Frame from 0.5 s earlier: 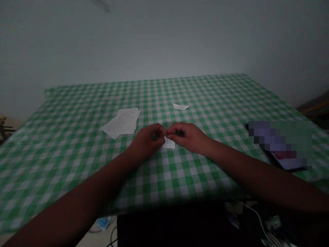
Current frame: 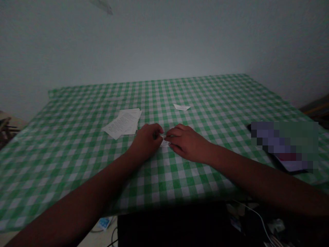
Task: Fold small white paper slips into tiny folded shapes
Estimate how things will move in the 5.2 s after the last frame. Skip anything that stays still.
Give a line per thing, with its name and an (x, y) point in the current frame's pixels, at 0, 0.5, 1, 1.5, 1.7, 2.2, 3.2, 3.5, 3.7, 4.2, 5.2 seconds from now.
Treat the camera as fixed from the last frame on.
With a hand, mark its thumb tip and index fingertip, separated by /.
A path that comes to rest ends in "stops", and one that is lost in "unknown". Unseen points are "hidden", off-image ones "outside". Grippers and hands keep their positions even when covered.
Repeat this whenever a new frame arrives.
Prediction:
left hand: (159, 137)/(162, 134) (158, 138)/(159, 138) (162, 143)/(165, 144) (163, 141)/(165, 142) (163, 141)/(166, 141) (163, 140)/(166, 141) (163, 144)/(167, 146) (162, 144)/(168, 144) (161, 144)/(168, 142) (166, 142)/(169, 142) (166, 142)/(168, 141)

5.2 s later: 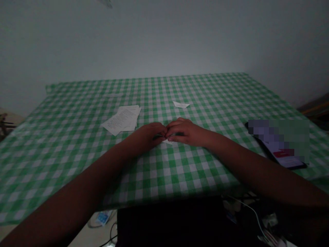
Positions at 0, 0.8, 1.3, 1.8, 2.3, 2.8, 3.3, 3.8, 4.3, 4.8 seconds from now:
right hand: (170, 141)/(166, 140) (169, 140)/(167, 139) (172, 146)/(167, 139) (168, 139)/(166, 140) (168, 138)/(167, 138) (173, 143)/(168, 139) (170, 138)/(169, 140) (169, 140)/(169, 139) (173, 149)/(167, 139) (178, 133)/(173, 136)

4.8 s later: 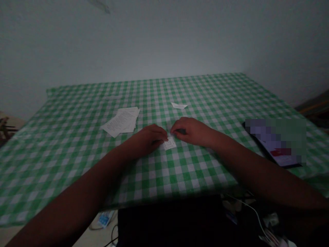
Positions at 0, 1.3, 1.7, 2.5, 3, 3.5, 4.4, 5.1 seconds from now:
left hand: (164, 142)/(169, 144) (167, 144)/(167, 147) (167, 144)/(167, 147) (165, 144)/(168, 145) (167, 144)/(170, 140) (166, 142)/(167, 139) (165, 138)/(163, 133) (163, 135)/(162, 135)
right hand: (176, 134)/(172, 137) (170, 143)/(172, 142) (171, 139)/(175, 141) (174, 141)/(172, 141) (172, 140)/(173, 140) (170, 143)/(171, 144) (168, 139)/(167, 138) (168, 136)/(166, 133)

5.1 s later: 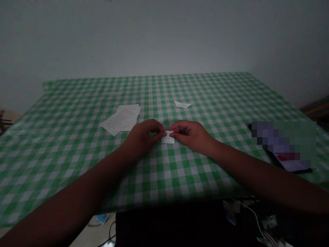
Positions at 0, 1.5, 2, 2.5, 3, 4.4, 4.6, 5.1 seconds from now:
left hand: (165, 134)/(164, 134) (166, 136)/(165, 138) (166, 136)/(164, 137) (164, 138)/(167, 139) (163, 138)/(167, 138) (167, 143)/(169, 140) stops
right hand: (171, 136)/(168, 132) (171, 136)/(173, 134) (174, 131)/(173, 130) (174, 135)/(171, 137) (172, 139)/(169, 142) (173, 133)/(175, 135) (176, 130)/(177, 132) (172, 135)/(176, 134)

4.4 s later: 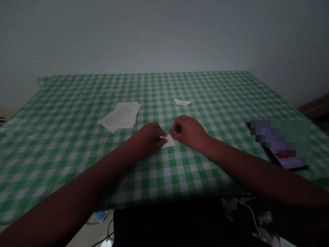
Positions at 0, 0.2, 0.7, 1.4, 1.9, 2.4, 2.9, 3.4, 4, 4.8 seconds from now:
left hand: (166, 141)/(168, 138) (166, 141)/(168, 138) (165, 142)/(168, 138) (162, 143)/(169, 139) (162, 143)/(167, 139) (164, 143)/(167, 139) (164, 143)/(169, 131) (164, 142)/(168, 140) (165, 142)/(162, 142) (165, 141)/(167, 133)
right hand: (173, 131)/(175, 133) (175, 128)/(177, 129) (171, 133)/(175, 131) (168, 140)/(173, 136) (164, 144)/(172, 137) (166, 141)/(175, 135) (168, 140)/(174, 135) (164, 136)/(172, 139) (172, 137)/(176, 139) (166, 131)/(171, 132)

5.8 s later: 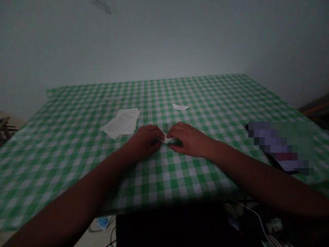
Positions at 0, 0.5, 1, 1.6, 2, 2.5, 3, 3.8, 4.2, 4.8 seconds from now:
left hand: (160, 142)/(164, 142) (162, 140)/(162, 138) (163, 138)/(164, 139) (163, 140)/(160, 146) (161, 145)/(166, 147) (160, 141)/(163, 141) (161, 139)/(162, 141) (153, 144)/(160, 145) (149, 144)/(161, 144) (154, 141)/(161, 141)
right hand: (170, 147)/(166, 140) (168, 137)/(170, 141) (167, 136)/(170, 137) (167, 143)/(168, 140) stops

